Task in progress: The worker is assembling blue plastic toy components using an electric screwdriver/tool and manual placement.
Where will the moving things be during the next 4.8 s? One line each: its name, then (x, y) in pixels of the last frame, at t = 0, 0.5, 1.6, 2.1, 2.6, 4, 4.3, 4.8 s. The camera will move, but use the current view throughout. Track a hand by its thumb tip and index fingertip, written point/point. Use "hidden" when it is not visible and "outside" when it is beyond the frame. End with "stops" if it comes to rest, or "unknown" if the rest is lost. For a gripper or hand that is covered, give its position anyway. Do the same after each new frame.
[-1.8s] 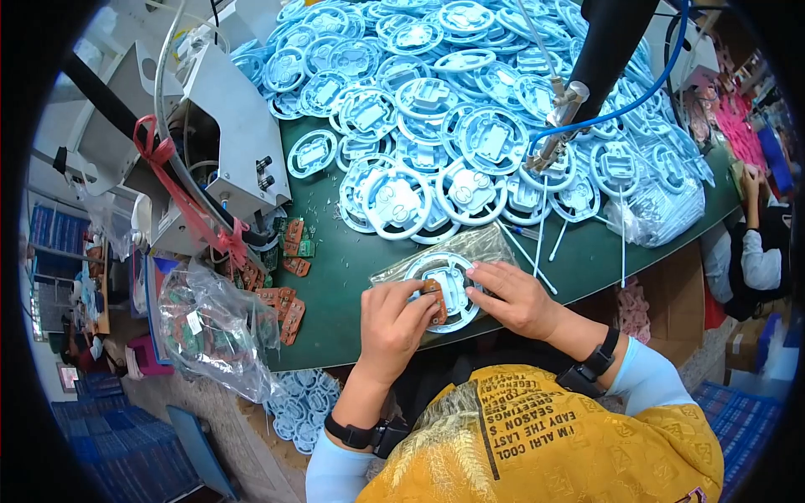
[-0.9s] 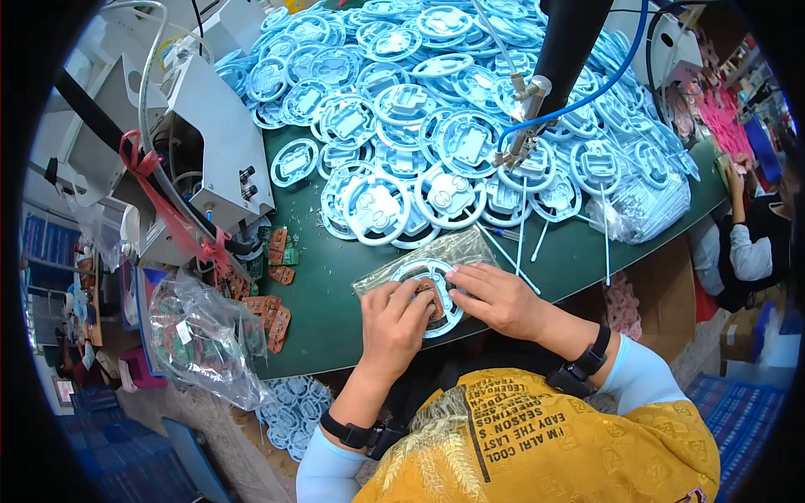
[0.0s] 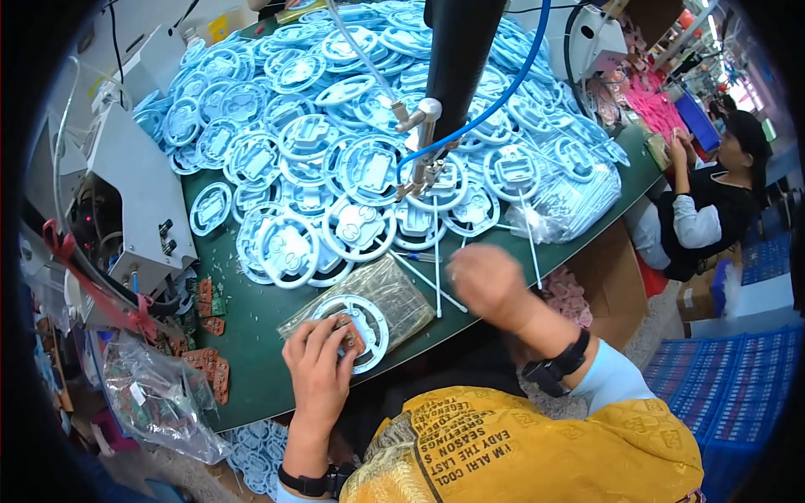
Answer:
thin light blue plastic rod: hidden hidden (443, 296) (431, 297) (425, 299) (423, 293) stops
black electric screwdriver: (457, 63) (457, 63) (457, 63) (457, 63) (457, 63) (379, 126) (349, 146) (312, 133)
left hand: (352, 354)/(347, 331) (350, 354)/(344, 332) (384, 360)/(346, 331) (385, 359)/(349, 329) (385, 360)/(351, 329) (385, 359)/(352, 329) (385, 357)/(352, 326) (361, 337)/(351, 327)
right hand: (464, 279)/(461, 269) (550, 190)/(548, 187) (419, 309)/(418, 301) (411, 316)/(410, 308) (407, 315)/(406, 307) (312, 219)/(298, 92) (295, 257)/(278, 141) (272, 206)/(274, 48)

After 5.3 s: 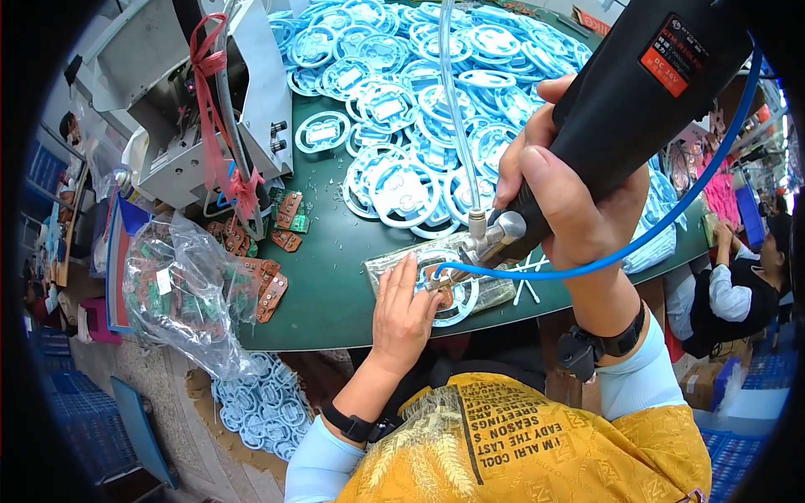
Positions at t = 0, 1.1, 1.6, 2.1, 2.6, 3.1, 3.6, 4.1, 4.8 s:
light blue toy steering wheel back shell: (444, 289) (445, 287) (446, 286) (431, 283) (433, 282) (437, 281) (435, 279) (434, 277) (434, 284)
thin light blue plastic rod: (503, 272) (500, 275) (499, 274) hidden hidden hidden hidden hidden (497, 251)
black electric screwdriver: (625, 111) (591, 84) (578, 92) (649, 119) (627, 135) (644, 166) (635, 133) (616, 143) (628, 77)
left hand: (440, 297)/(425, 297) (438, 297)/(435, 287) (438, 298)/(434, 285) (416, 297)/(405, 271) (436, 326)/(431, 281) (438, 321)/(430, 281) unknown
right hand: (527, 155)/(541, 81) (495, 127)/(509, 56) (479, 150)/(495, 81) (547, 182)/(556, 81) (510, 201)/(530, 103) (529, 233)/(558, 132) (522, 197)/(545, 98) (510, 207)/(534, 118) (624, 154)/(665, 125)

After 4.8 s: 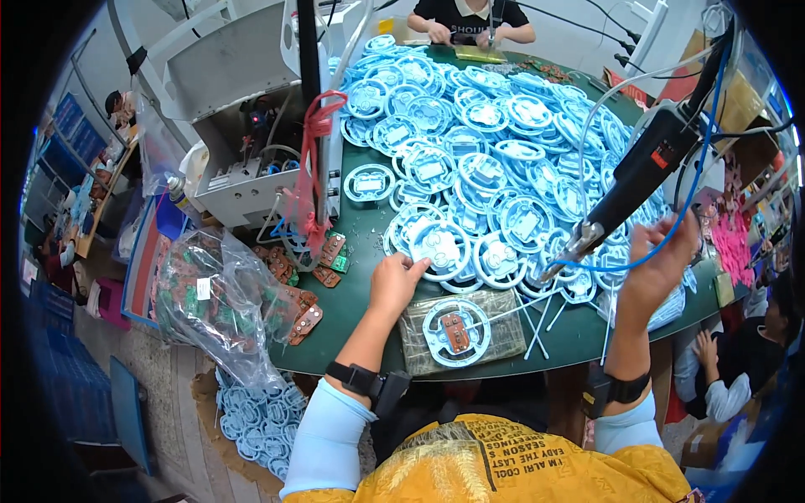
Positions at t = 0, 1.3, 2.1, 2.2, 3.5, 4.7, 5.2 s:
thin light blue plastic rod: (516, 308) (522, 306) (516, 309) (517, 309) (511, 350) stops
black electric screwdriver: (639, 174) (639, 174) (639, 174) (639, 174) (630, 187) (600, 174) (555, 164)
light blue toy steering wheel front cover: (439, 249) (442, 329) (444, 326) (445, 324) hidden hidden hidden
left hand: (424, 264)/(409, 266) (434, 342)/(437, 324) (436, 335)/(440, 322) (437, 336)/(441, 323) (434, 365)/(434, 337) (447, 360)/(437, 313) (448, 368)/(423, 303)
right hand: (631, 230)/(669, 203) (471, 366)/(452, 298) (463, 368)/(451, 302) (462, 369)/(451, 304) (578, 210)/(582, 135) (558, 170)/(548, 99) (493, 191)/(502, 137)

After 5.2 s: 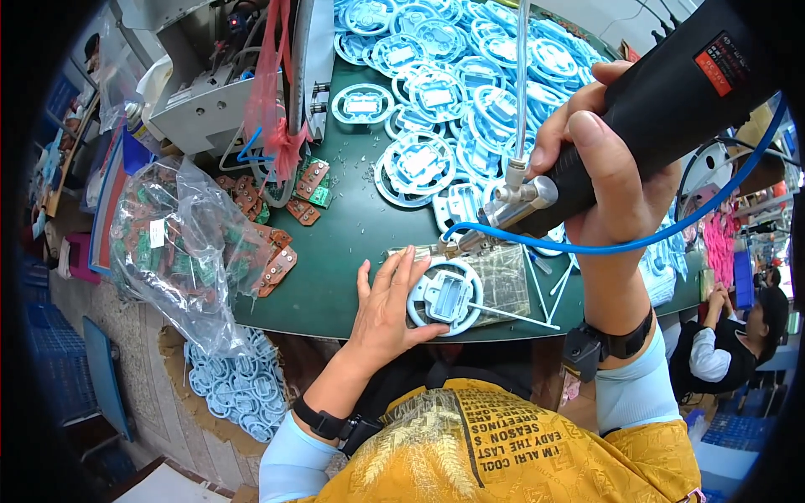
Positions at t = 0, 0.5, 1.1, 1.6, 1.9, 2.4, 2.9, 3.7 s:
light blue toy steering wheel back shell: (445, 297) (447, 292) (447, 293) (446, 292) (444, 291) (441, 290) (443, 272) (449, 274)
thin light blue plastic rod: (513, 316) (517, 311) (513, 307) (516, 309) (516, 305) (514, 303) (520, 297) (530, 286)
black electric screwdriver: (654, 116) (705, 139) (593, 107) (728, 164) (687, 156) (666, 143) (679, 208) (726, 198)
left hand: (439, 329)/(419, 253) (443, 320)/(407, 248) (445, 323)/(414, 257) (448, 333)/(435, 262) (442, 334)/(438, 268) (440, 332)/(433, 268) (456, 318)/(440, 250) (449, 316)/(441, 254)
right hand: (578, 125)/(587, 61) (657, 115)/(642, 31) (482, 150)/(505, 77) (690, 154)/(688, 82) (626, 159)/(638, 100) (607, 158)/(619, 97) (549, 241)/(593, 131) (695, 203)/(701, 121)

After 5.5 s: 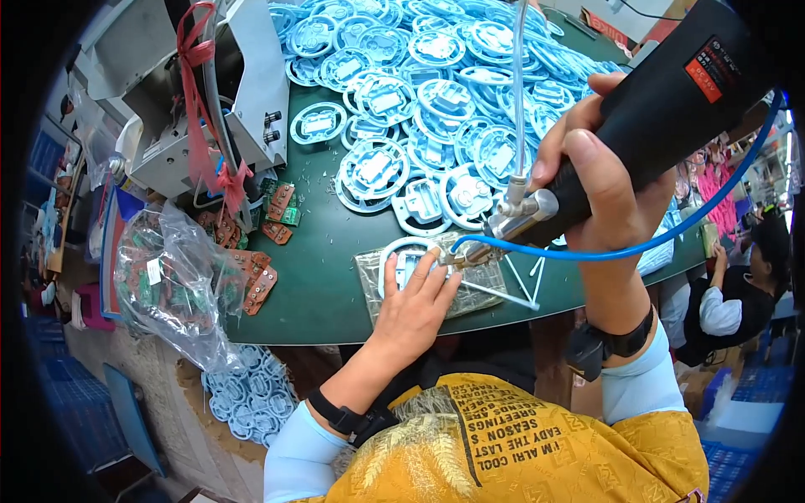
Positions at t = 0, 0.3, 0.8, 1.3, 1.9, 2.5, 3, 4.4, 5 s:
light blue toy steering wheel back shell: (413, 269) (411, 266) (421, 268) (371, 286) (285, 305) (266, 310) hidden hidden hidden
thin light blue plastic rod: (496, 293) (485, 314) (493, 269) (456, 356) (210, 280) (217, 283) hidden hidden hidden
black electric screwdriver: (648, 119) (625, 141) (693, 111) (660, 93) (658, 75) stops
light blue toy steering wheel front cover: hidden hidden hidden (375, 281) (283, 295) (264, 301) hidden hidden hidden
light blue toy steering wheel back shell: (375, 167) (375, 167) (375, 167) (375, 167) (375, 167) (375, 167) (378, 168) (441, 275) (428, 281)
brown circuit board: hidden hidden hidden hidden hidden hidden hidden (382, 294) (425, 283)
left hand: (441, 298)/(453, 280) (444, 299)/(456, 284) (433, 305)/(435, 266) (363, 310)/(357, 276) (265, 328)/(311, 285) (243, 332)/(290, 294) (257, 430)/(241, 417) (380, 300)/(381, 290) (420, 286)/(424, 275)
right hand: (578, 136)/(586, 71) (552, 163)/(570, 99) (602, 101)/(620, 53) (590, 122)/(613, 100) (602, 189)/(616, 169) (490, 228)/(498, 211) (392, 193)/(391, 172) (476, 300)/(469, 284) (465, 310)/(454, 293)

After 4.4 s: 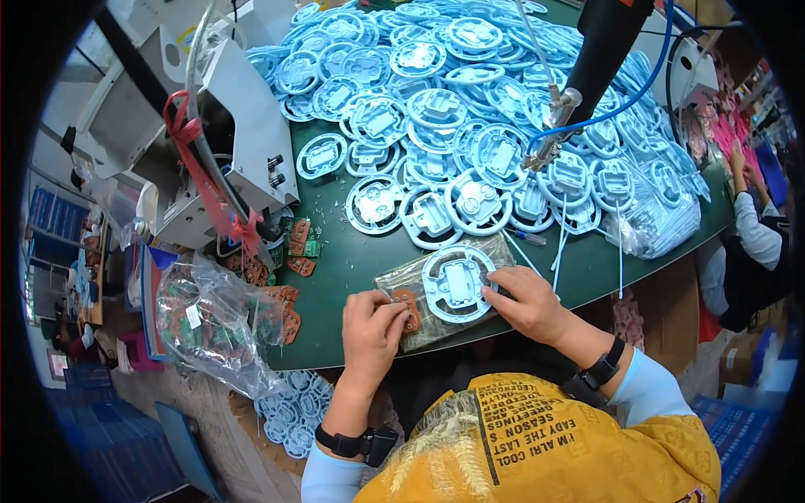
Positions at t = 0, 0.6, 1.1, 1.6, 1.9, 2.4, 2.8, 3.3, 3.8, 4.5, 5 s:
light blue toy steering wheel back shell: (459, 284) (448, 292) stops
brown circuit board: (406, 309) (446, 294) (439, 293) (443, 293) (442, 293) (442, 293) (437, 296) (440, 299) (440, 301) (446, 296) (445, 296)
thin light blue plastic rod: hidden hidden hidden hidden hidden (639, 181) (553, 232) (528, 297) (521, 285) (523, 279) (519, 276)
left hand: (406, 316)/(404, 306) (442, 297)/(443, 286) (432, 310)/(436, 290) (434, 310)/(438, 288) unknown
right hand: (499, 303)/(489, 289) (489, 314)/(475, 300) (599, 240)/(602, 234) (640, 202)/(639, 200) (634, 209)/(634, 208) (642, 203)/(643, 196) (560, 244)/(551, 228) (486, 301)/(481, 293) (496, 297)/(491, 287) (498, 292)/(495, 284) (494, 291)/(494, 285)

